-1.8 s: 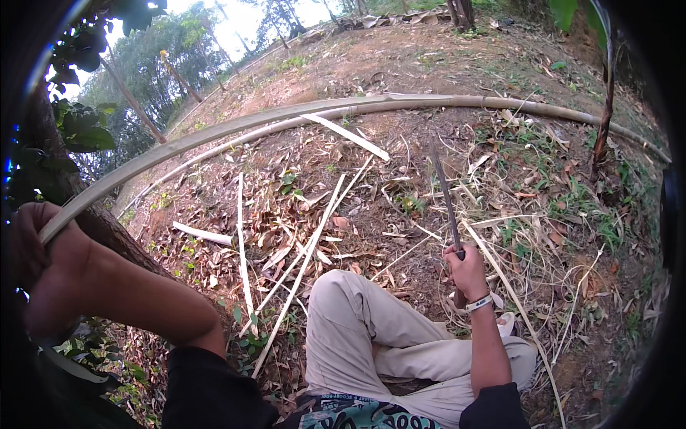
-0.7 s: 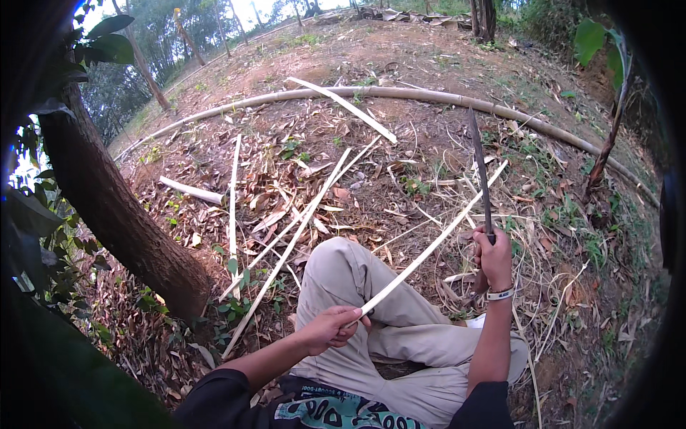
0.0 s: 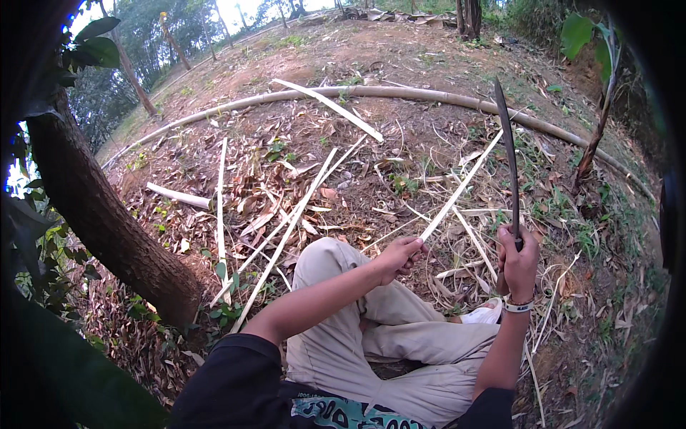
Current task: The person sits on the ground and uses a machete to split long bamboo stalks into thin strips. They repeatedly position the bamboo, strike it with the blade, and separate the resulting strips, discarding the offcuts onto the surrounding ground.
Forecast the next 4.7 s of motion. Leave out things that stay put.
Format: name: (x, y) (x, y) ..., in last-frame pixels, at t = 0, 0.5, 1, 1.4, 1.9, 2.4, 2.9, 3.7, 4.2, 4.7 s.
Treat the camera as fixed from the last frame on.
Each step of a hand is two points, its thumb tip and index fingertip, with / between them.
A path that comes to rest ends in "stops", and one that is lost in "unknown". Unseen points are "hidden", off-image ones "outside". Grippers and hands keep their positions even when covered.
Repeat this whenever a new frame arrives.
machete with wooden handle: (514, 188) (442, 239) (418, 246) (415, 245) (406, 256) (406, 255) (404, 258) (409, 253) (403, 260) (423, 251)
long pale bamboo strip: (454, 197) (457, 198) (456, 197) (456, 196) (454, 202) (458, 204) stops
left hand: (420, 240)/(425, 252) (413, 252)/(423, 258) (413, 252)/(416, 259) (411, 251)/(412, 257) (405, 253)/(406, 262) (409, 261)/(411, 267) (417, 268)/(412, 274) (415, 270)/(416, 274) (416, 278)/(411, 282) (415, 276)/(409, 282)
right hand: (503, 229)/(502, 233) (455, 269)/(461, 271) (439, 275)/(447, 276) (437, 274)/(444, 272) (432, 278)/(440, 274) (432, 281)/(437, 273) (433, 279)/(438, 278) (433, 276)/(437, 278) (423, 281)/(430, 282) (443, 272)/(446, 273)

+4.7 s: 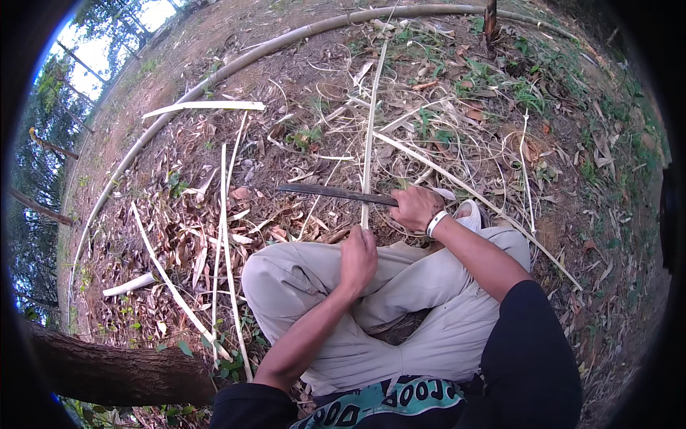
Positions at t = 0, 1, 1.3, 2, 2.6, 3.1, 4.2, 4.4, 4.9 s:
machete with wooden handle: (361, 196) (349, 214) (350, 216) (353, 217) (353, 218) (353, 218) (349, 204) stops
left hand: (367, 230)/(365, 237) (368, 220)/(372, 228) (372, 221)/(374, 230) (379, 223)/(378, 227) (379, 223)/(377, 233) (381, 225)/(378, 233) (370, 216)/(370, 220) (374, 221)/(376, 232) (375, 220)/(373, 228)
right hand: (394, 206)/(399, 204) (386, 222)/(393, 215) stops

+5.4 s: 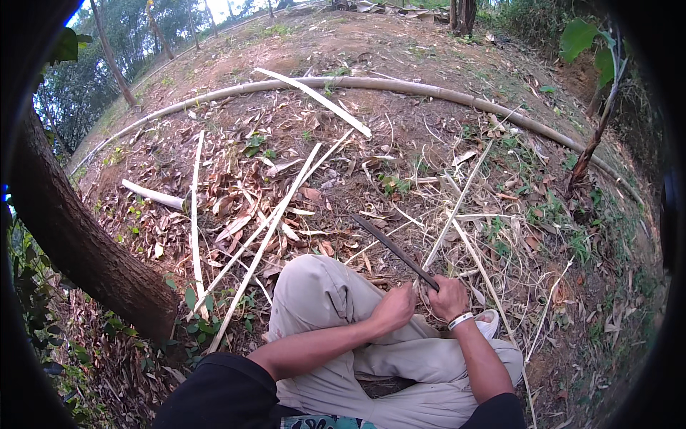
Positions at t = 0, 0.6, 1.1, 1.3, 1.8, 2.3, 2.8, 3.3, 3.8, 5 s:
machete with wooden handle: (412, 264) (412, 270) (415, 267) (427, 249) (416, 260) (416, 262) (412, 262) (408, 265) (408, 269) (425, 255)
left hand: (414, 293)/(409, 295) (413, 283)/(407, 291) (414, 282)/(408, 290) (411, 280)/(406, 291) (416, 284)/(411, 289) (415, 285)/(418, 291) (410, 277)/(415, 288) (408, 276)/(414, 287) (410, 278)/(413, 291) (403, 283)/(398, 296)
right hand: (433, 287)/(436, 289) (438, 288)/(442, 291) (436, 285)/(443, 288) (441, 277)/(447, 280) (443, 282)/(447, 284) (440, 284)/(445, 282) (436, 284)/(443, 284) (433, 287)/(439, 286) (431, 289)/(437, 288) (435, 269)/(447, 284)

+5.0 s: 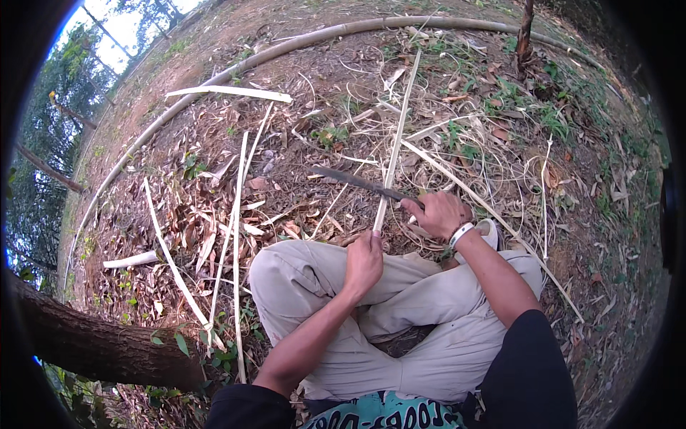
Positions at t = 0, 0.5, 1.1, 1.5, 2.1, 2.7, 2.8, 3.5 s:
machete with wooden handle: (388, 193) (377, 197) (378, 198) (409, 163) (463, 155) (396, 158) (384, 170) (383, 194)
long pale bamboo strip: (397, 145) (392, 142) (381, 170) (382, 196) (390, 141) (397, 118) (389, 128) (413, 117)
left hand: (375, 231)/(378, 246) (363, 232)/(364, 249) (328, 281)/(329, 303) (312, 336)/(312, 352) (333, 259)/(347, 275) (361, 195)/(376, 201) (362, 197)/(376, 203) (376, 208)/(378, 219)
right hand: (403, 204)/(426, 213) (393, 211)/(417, 217) (403, 195)/(424, 205) (419, 182)/(436, 199) (472, 149)/(455, 180) (419, 183)/(427, 204) (411, 192)/(423, 208) (402, 209)/(425, 212)

